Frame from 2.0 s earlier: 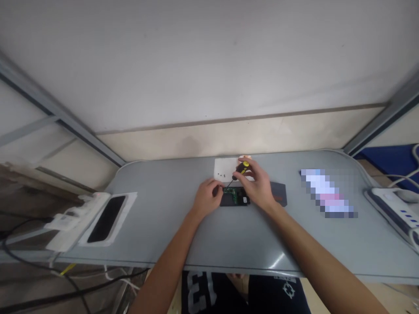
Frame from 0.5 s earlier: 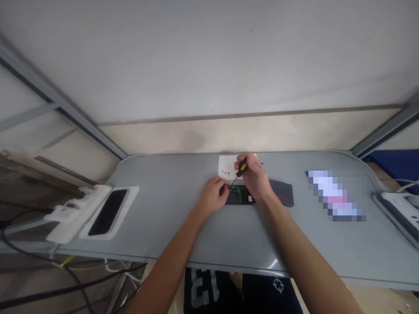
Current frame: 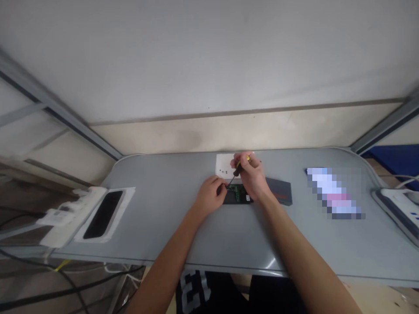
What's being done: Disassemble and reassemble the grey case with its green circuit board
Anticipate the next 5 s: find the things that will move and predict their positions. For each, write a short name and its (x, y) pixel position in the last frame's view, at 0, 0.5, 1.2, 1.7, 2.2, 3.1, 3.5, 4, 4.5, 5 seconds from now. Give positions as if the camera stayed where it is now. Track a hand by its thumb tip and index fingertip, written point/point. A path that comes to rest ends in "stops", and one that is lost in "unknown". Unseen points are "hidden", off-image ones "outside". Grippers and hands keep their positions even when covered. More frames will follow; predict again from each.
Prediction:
right hand: (243, 154)/(241, 159) (243, 153)/(244, 161) (254, 150)/(245, 158) (252, 150)/(240, 156) (252, 150)/(242, 156) (248, 153)/(244, 160) (243, 156)/(249, 162) (243, 157)/(247, 164) (246, 157)/(248, 162) (245, 157)/(244, 163)

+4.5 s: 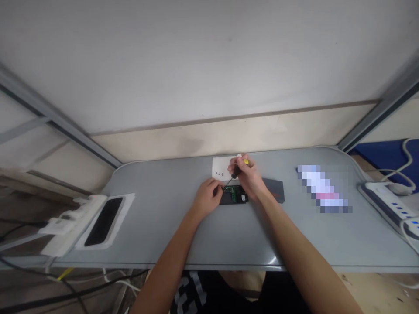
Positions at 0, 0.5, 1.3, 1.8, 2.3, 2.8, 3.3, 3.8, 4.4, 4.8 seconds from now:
black and yellow screwdriver: (236, 172) (236, 172) (272, 162) (283, 191) (270, 194) (256, 202) (261, 175) (250, 171) (248, 170) (256, 171)
grey case lid: (273, 190) (273, 190) (273, 190) (267, 191) (254, 195) (239, 200) (235, 195) (236, 193) (232, 184) (229, 184)
left hand: (220, 187)/(225, 189) (220, 187)/(225, 188) (218, 184)/(223, 185) (219, 187)/(218, 195) (222, 188)/(221, 194) (222, 189)/(220, 198) (228, 196)/(225, 192) (233, 205)/(231, 190) (223, 185)/(224, 186) (217, 181)/(216, 196)
right hand: (238, 159)/(241, 163) (237, 159)/(237, 165) (277, 150)/(267, 156) (272, 202)/(268, 183) (261, 199)/(253, 187) (247, 207)/(238, 193) (254, 173)/(249, 169) (257, 163)/(250, 169) (255, 163)/(247, 168) (268, 162)/(261, 168)

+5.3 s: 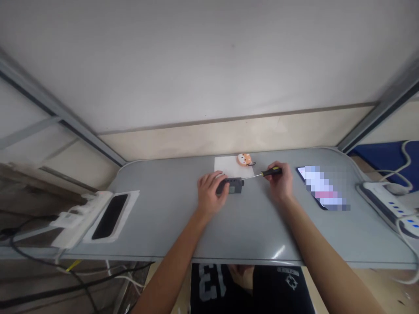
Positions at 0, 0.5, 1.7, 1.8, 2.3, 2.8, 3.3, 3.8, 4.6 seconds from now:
black and yellow screwdriver: (266, 173) (266, 175) (263, 175) (264, 175) (251, 171) (244, 173) (255, 172) (250, 177) (249, 178)
grey case with green circuit board: (228, 186) (229, 187) (230, 187) (230, 187) (232, 191) (232, 193) (237, 189) stops
left hand: (226, 183)/(227, 179) (232, 185)/(234, 184) (234, 188)/(239, 185) (234, 188)/(239, 185) (235, 193)/(242, 190) (221, 194)/(228, 185) (224, 191)/(225, 181) (223, 190)/(226, 185) (224, 190)/(226, 186)
right hand: (277, 164)/(272, 169) (276, 164)/(272, 170) (273, 166)/(270, 171) (273, 165)/(270, 171) (256, 165)/(251, 169) (248, 168)/(244, 172) (268, 162)/(259, 169) (260, 164)/(254, 172) (260, 165)/(252, 173)

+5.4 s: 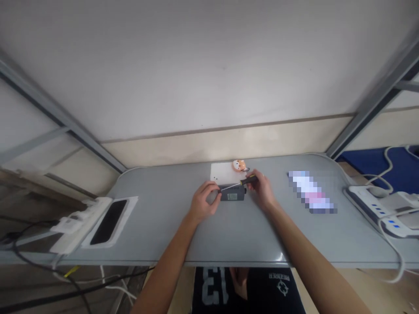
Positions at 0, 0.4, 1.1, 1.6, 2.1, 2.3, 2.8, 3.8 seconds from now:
black and yellow screwdriver: (244, 181) (243, 182) (239, 177) (236, 179) (236, 179) (239, 178) (249, 171) (252, 171)
left hand: (220, 194)/(220, 191) (220, 194)/(221, 192) (217, 195)/(220, 189) (219, 195)/(222, 191) (219, 195)/(221, 191) (219, 194)/(220, 192) (218, 188)/(220, 185) (230, 211)/(230, 198)
right hand: (253, 169)/(247, 177) (253, 170)/(246, 178) (241, 176)/(237, 175) (241, 175)/(237, 178) (241, 176)/(236, 178) (244, 173)/(239, 176) (260, 166)/(253, 170) (262, 166)/(254, 170)

